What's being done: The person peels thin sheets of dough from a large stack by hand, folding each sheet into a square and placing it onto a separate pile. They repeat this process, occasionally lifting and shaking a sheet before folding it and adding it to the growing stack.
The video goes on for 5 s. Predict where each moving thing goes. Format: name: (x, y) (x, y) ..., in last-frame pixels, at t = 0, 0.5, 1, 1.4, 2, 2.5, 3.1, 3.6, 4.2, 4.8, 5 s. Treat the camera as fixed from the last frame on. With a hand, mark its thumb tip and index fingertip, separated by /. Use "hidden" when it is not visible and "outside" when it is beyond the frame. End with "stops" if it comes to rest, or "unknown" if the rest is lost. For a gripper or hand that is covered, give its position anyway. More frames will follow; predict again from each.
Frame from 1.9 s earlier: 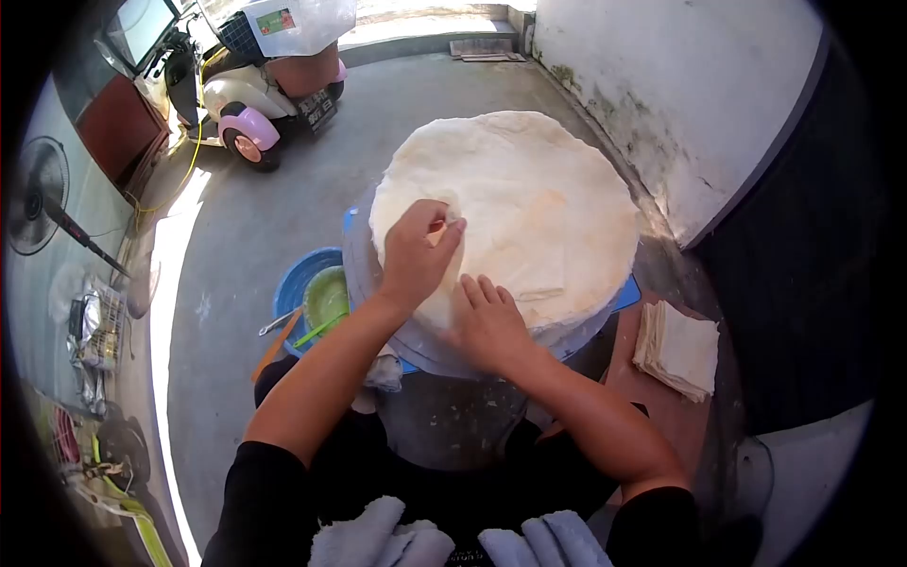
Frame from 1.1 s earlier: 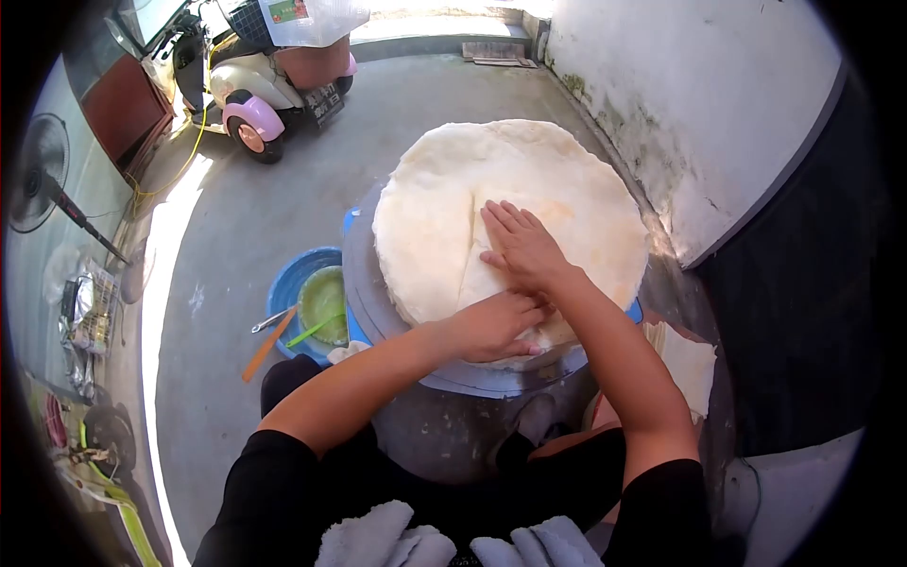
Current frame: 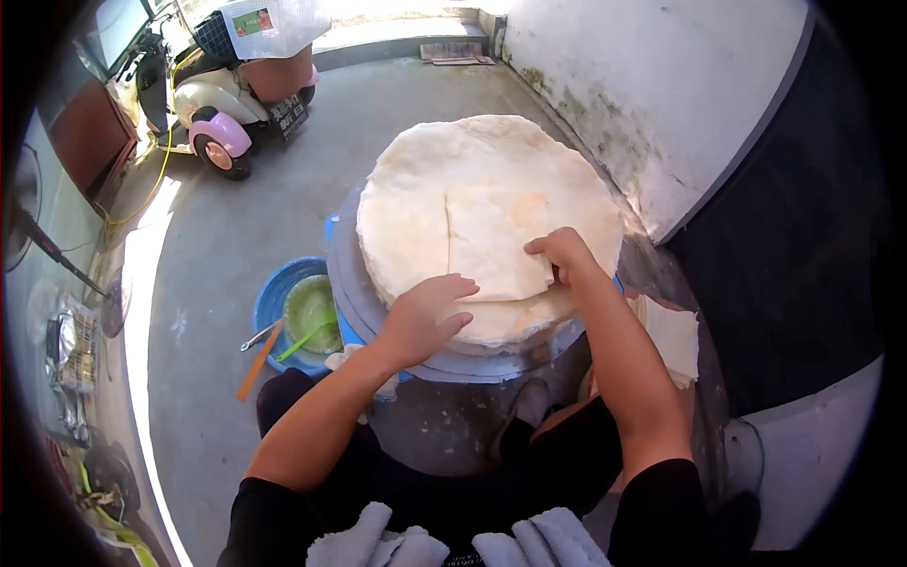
thin pale dough sheet: (497, 245) (645, 257) (726, 301) (675, 332) stops
thin pale dough sheet: hidden (482, 231) (482, 231) (482, 231) (482, 231) (487, 234) (488, 235) (484, 233) (448, 241) (473, 334) (478, 352)
left hand: (467, 324)/(477, 291) (460, 320)/(474, 300) (457, 308)/(471, 294) (457, 305)/(470, 291) (462, 324)/(473, 307) (466, 342)/(469, 330) (455, 361)/(460, 350) (461, 373)/(469, 356) (441, 336)/(447, 315) (361, 259)/(344, 211) (349, 267)/(346, 257)
right hand: (525, 248)/(530, 253) (673, 257)/(650, 235) (732, 306)/(732, 299) (659, 350)/(659, 348) (675, 335)/(671, 337) (591, 178)/(593, 174) (592, 172)/(597, 173) (573, 172)/(577, 171) (499, 239)/(480, 227) (588, 438)/(563, 431) (642, 431)/(628, 424)

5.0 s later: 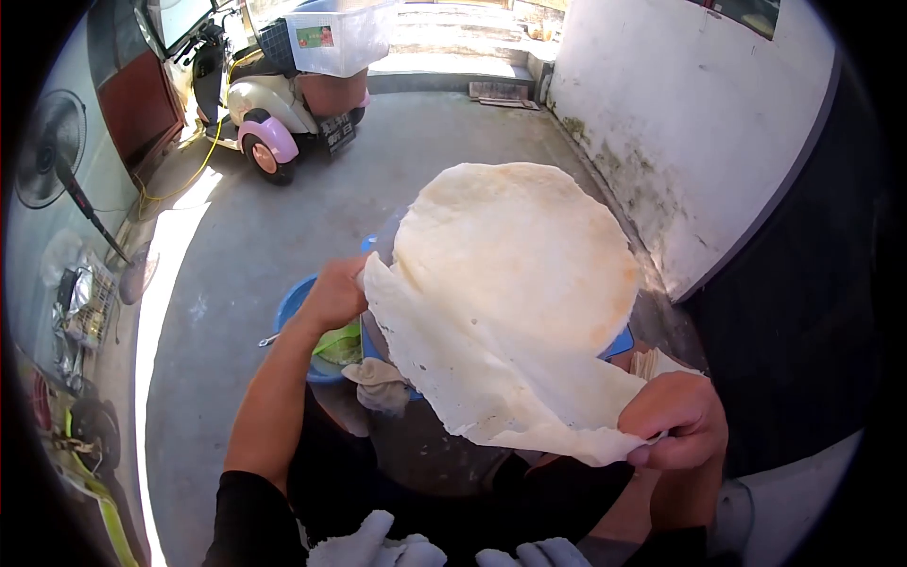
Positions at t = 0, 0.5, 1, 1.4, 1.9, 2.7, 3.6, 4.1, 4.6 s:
thin pale dough sheet: (489, 383) (555, 197) (528, 103) (507, 294) (508, 256) (517, 268) (524, 293) (519, 278) (486, 274)
left hand: (384, 285)/(383, 276) (358, 82)/(358, 53) (397, 5)/outside (394, 349)/(410, 334) (425, 226)/(414, 209) (410, 236)/(416, 215) (519, 230)/(526, 232) (559, 337)/(566, 319) (553, 374)/(557, 348)
right hand: (628, 460)/(615, 451) (816, 170)/(794, 137) (726, 148)/(716, 138) (647, 318)/(635, 307) (643, 288)/(637, 297) (638, 305)/(644, 311) (645, 330)/(649, 329) (651, 318)/(645, 308) (493, 295)/(494, 296)

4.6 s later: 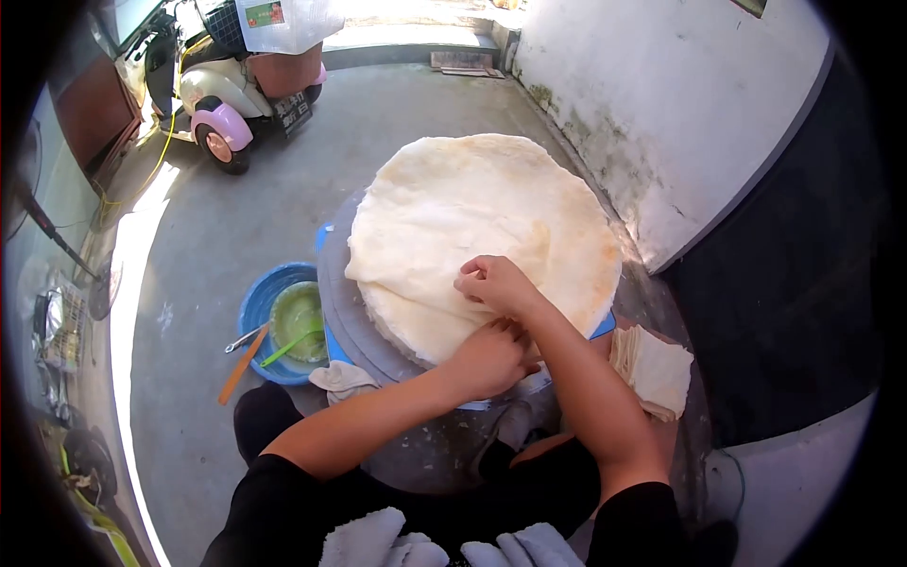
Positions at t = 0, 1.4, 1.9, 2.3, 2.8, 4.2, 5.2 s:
thin pale dough sheet: (453, 258) (470, 273) (494, 269) (495, 273) (478, 266) (492, 274) (684, 368)
left hand: (533, 368)/(536, 339) (374, 237)/(370, 244) (514, 318)/(514, 309) (506, 325)/(513, 308) (509, 355)/(517, 319) (448, 362)/(462, 330) (453, 344)/(468, 322)
right hand: (462, 284)/(463, 284) (427, 346)/(443, 298) (426, 351)/(439, 313) (527, 248)/(541, 245) (471, 225)/(472, 214) (518, 285)/(533, 293) (716, 370)/(715, 347)

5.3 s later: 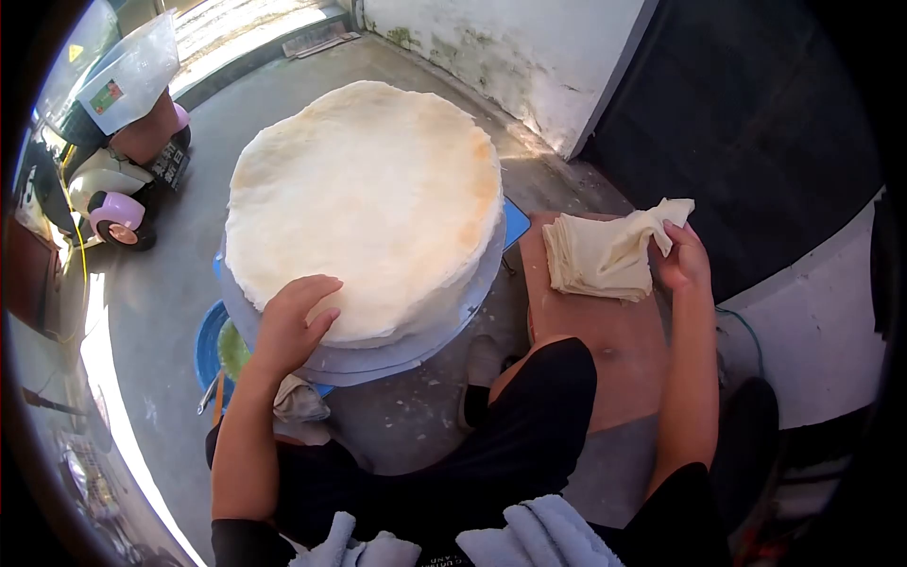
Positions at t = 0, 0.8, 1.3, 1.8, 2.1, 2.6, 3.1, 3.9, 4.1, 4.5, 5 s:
thin pale dough sheet: (363, 210) (363, 210) (363, 210) (361, 211) (363, 211) (358, 209) (355, 209) (357, 211) (332, 207) (274, 177) (187, 139)
left hand: (335, 314)/(337, 286) (335, 307)/(337, 283) (349, 337)/(353, 309) (337, 345)/(339, 323) (337, 354)/(339, 330) (346, 332)/(348, 311) (445, 228)/(431, 220) (385, 151)/(391, 159) (319, 118)/(327, 124) (203, 79)/(218, 79) (95, 46)/(112, 39)
right hand: (664, 222)/(662, 206) (604, 271)/(608, 269) (585, 228)/(580, 222) (488, 174)/(498, 169) (492, 179)/(501, 177) (478, 171)/(481, 172) (465, 167)/(468, 171) (476, 163)/(469, 183) (464, 172)/(466, 188) (428, 215)/(435, 195) (386, 288)/(381, 264)

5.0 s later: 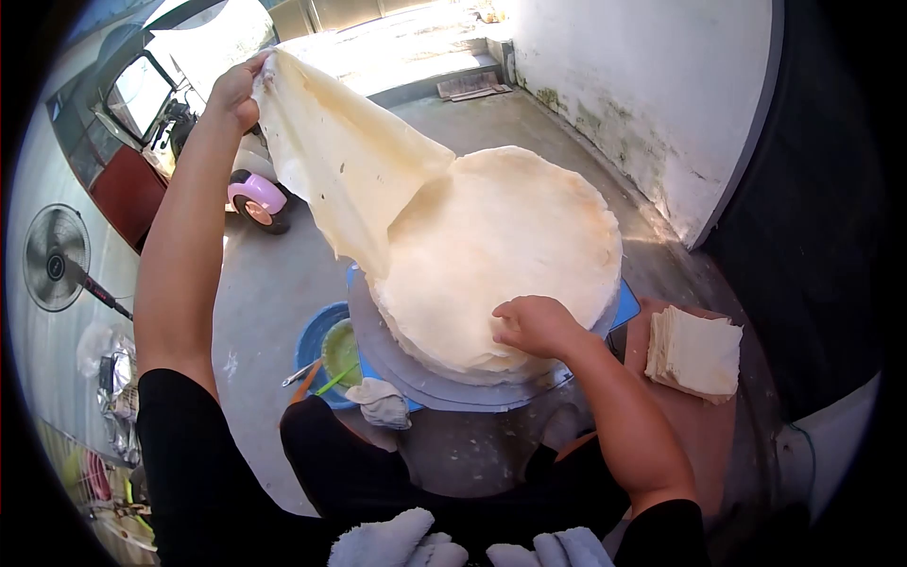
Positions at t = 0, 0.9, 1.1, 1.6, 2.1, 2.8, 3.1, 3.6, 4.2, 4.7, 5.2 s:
thin pale dough sheet: (347, 159) (372, 206) (393, 209) (471, 250) (424, 147) (462, 297) (446, 272) (461, 273) (463, 277) (451, 281) (472, 275)
left hand: (267, 55)/(284, 55) (204, 135)/(213, 113) (315, 265)/(260, 223) (431, 339)/(456, 294) (303, 88)/(309, 81) (373, 399)/(381, 387) (351, 328)/(356, 318) (375, 294)/(368, 275) (365, 308)/(373, 313) (360, 308)/(362, 310) (354, 281)/(352, 278)
right hand: (500, 337)/(501, 316) (350, 33)/(361, 47) outside/(347, 4) outside outside (600, 353)/(592, 345) (610, 294)/(601, 288) (580, 269)/(586, 234) (519, 312)/(528, 277) (545, 300)/(565, 268) (383, 317)/(395, 295)

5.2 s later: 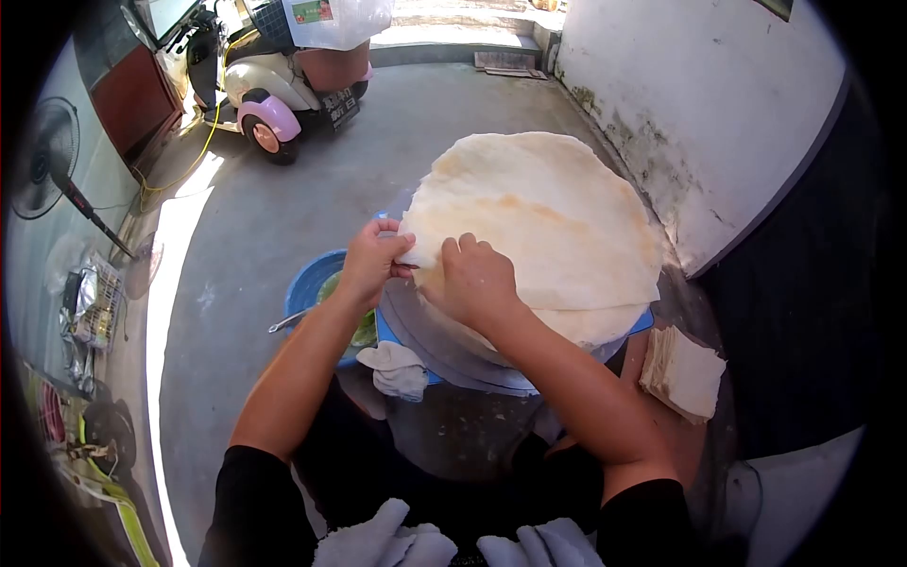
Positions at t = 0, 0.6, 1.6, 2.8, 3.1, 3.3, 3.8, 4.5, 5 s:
thin pale dough sheet: (531, 255) (543, 109) (527, 260) (494, 259) (492, 262) (492, 264) (508, 269) (554, 268) (541, 268)
left hand: (411, 234)/(403, 230) (470, 270)/(477, 284) (570, 331)/(569, 281) (530, 360)/(530, 325) (429, 309)/(429, 315) (410, 282)/(417, 291) (392, 264)/(395, 272) (572, 296)/(564, 285) (538, 271)/(524, 228)
right hand: (438, 281)/(455, 259) (664, 29)/(650, 25) (645, 273)/(636, 281) (540, 253)/(556, 223) unknown

